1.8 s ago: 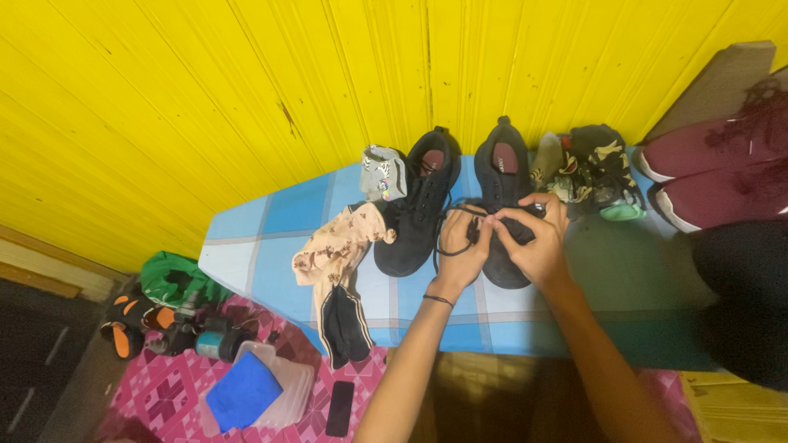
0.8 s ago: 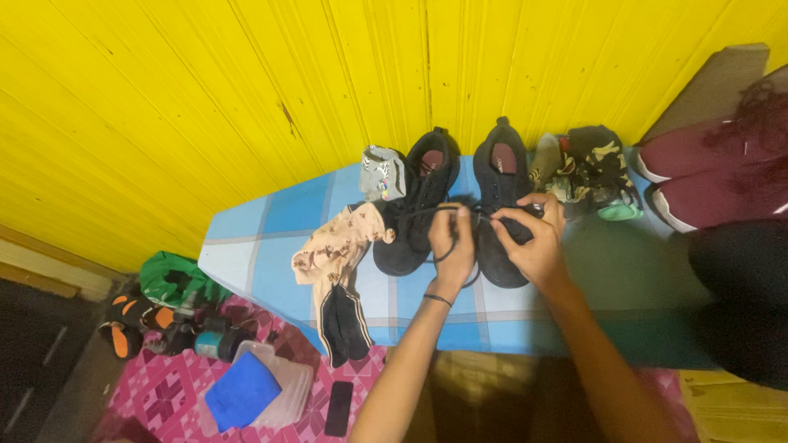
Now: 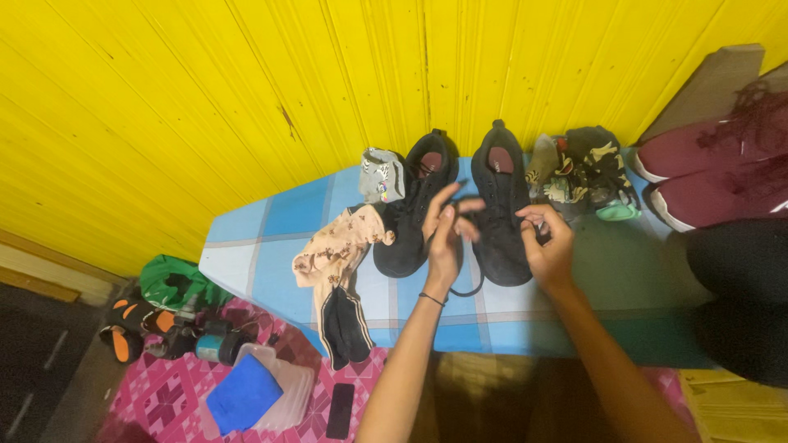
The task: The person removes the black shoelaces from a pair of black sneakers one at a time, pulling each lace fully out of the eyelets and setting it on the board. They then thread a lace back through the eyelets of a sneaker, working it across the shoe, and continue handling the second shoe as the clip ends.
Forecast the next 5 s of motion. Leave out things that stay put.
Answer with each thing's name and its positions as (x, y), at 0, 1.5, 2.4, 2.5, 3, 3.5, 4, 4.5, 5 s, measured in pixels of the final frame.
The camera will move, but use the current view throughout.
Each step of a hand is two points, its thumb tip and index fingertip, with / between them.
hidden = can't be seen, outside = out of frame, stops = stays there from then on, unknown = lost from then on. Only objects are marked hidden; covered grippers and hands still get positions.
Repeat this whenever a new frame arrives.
black shoelace: (474, 226) (486, 218) (472, 248) (468, 263) (518, 225) (519, 224) stops
left hand: (448, 211)/(457, 190) (487, 221)/(493, 184) (484, 200)/(489, 182) (497, 226)/(496, 197) (505, 228)/(512, 221) (513, 234)/(512, 222) stops
right hand: (525, 221)/(521, 212) (520, 231)/(522, 211) (529, 224)/(523, 212) (532, 219)/(528, 207) (526, 229)/(522, 218) (522, 226)/(526, 223) stops

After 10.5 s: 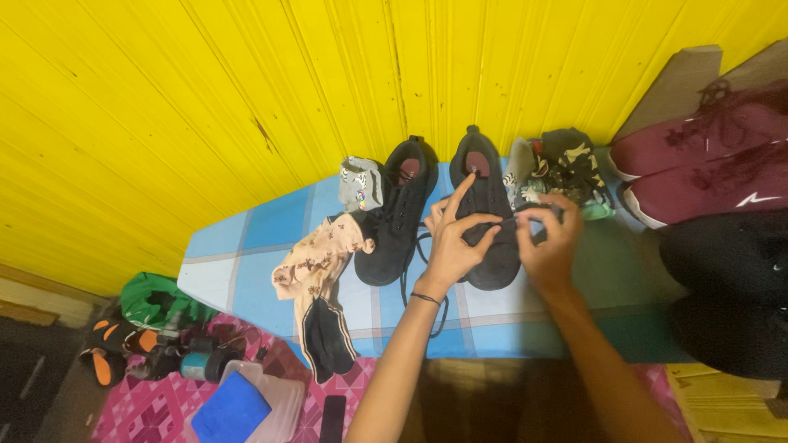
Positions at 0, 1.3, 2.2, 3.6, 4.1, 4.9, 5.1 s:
right hand: (520, 220)/(524, 215) (516, 225)/(521, 219) (504, 227)/(506, 218) (518, 224)/(522, 218) (517, 223)/(521, 215) (504, 228)/(508, 219) (510, 223)/(517, 218)

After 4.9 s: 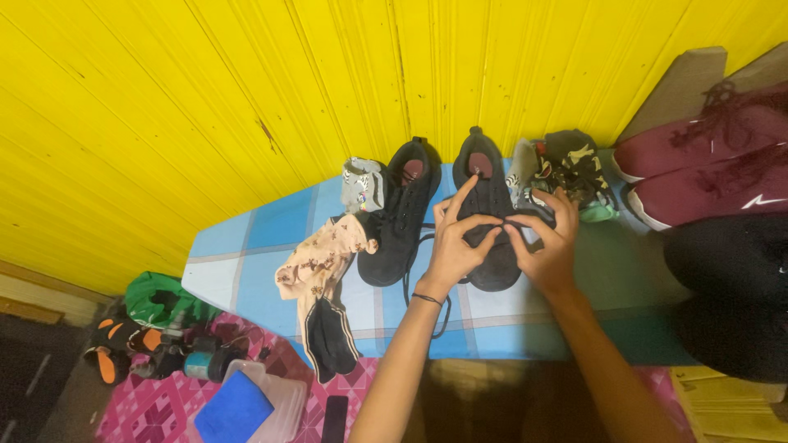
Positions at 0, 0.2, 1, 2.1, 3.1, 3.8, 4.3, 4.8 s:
black shoelace: (506, 221) (509, 221) (513, 219) (500, 217) (486, 212) (514, 268) (520, 274) (528, 269)
left hand: (498, 237)/(499, 225) (497, 236)/(499, 225) (499, 236)/(501, 226) (486, 224)/(483, 203) (448, 218)/(444, 210) (515, 194)/(510, 178) (515, 193)/(505, 182) (527, 209)/(499, 190)
right hand: (507, 229)/(511, 220) (513, 224)/(520, 219) (521, 218)/(530, 215) (509, 224)/(512, 218) (514, 220)/(515, 215) (528, 211)/(529, 208) (523, 214)/(525, 215) (543, 209)/(538, 198)

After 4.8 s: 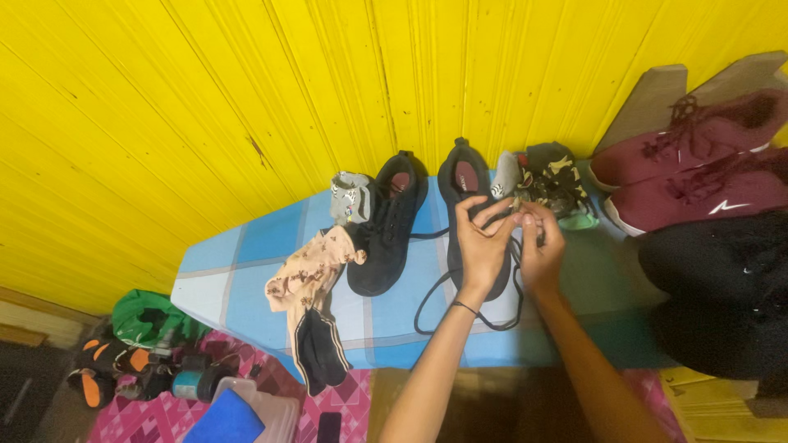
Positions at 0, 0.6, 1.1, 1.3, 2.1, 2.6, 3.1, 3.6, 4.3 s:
black shoelace: (516, 277) (513, 276) (514, 280) (514, 280) (514, 284) (512, 284) (492, 235) (506, 271) (505, 198)
left hand: (513, 218)/(486, 200) (509, 215)/(510, 211) (509, 213)/(513, 212) (509, 214)/(514, 212) (509, 217)/(510, 216) (512, 238)/(512, 243) (479, 247)/(473, 268) (490, 220)/(491, 233) (484, 212)/(492, 230)
right hand: (528, 218)/(523, 208) (523, 219)/(521, 202) (520, 218)/(522, 196) (519, 217)/(512, 206) (551, 211)/(533, 196) (551, 203)/(533, 200) (581, 199)/(573, 199) (502, 225)/(497, 219) (530, 204)/(520, 210)

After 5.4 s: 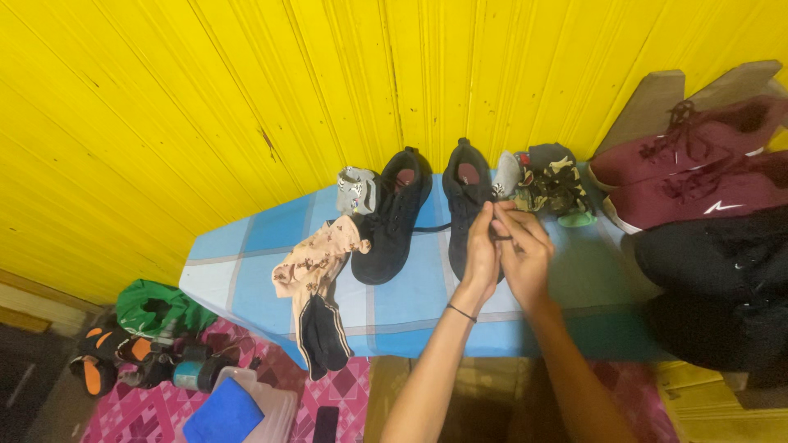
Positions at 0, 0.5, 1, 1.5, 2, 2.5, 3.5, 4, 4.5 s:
black shoelace: (502, 237) (499, 216) (470, 205) (491, 213) (504, 228) (512, 222) (484, 206) (508, 215) (553, 245)
left hand: (484, 209)/(511, 210) (458, 186)/(473, 201) (452, 174)/(468, 196) (483, 181)/(493, 199) (493, 198)/(495, 212) (514, 224)/(508, 213) (441, 194)/(460, 199) (469, 190)/(487, 202) (542, 199)/(542, 205)
right hand: (499, 228)/(498, 208) (539, 228)/(518, 213) (556, 246)/(562, 203) (491, 229)/(494, 219) (509, 212)/(500, 210) (525, 168)/(514, 186) (520, 184)/(509, 191) (507, 221)/(519, 190) (554, 253)/(554, 232)

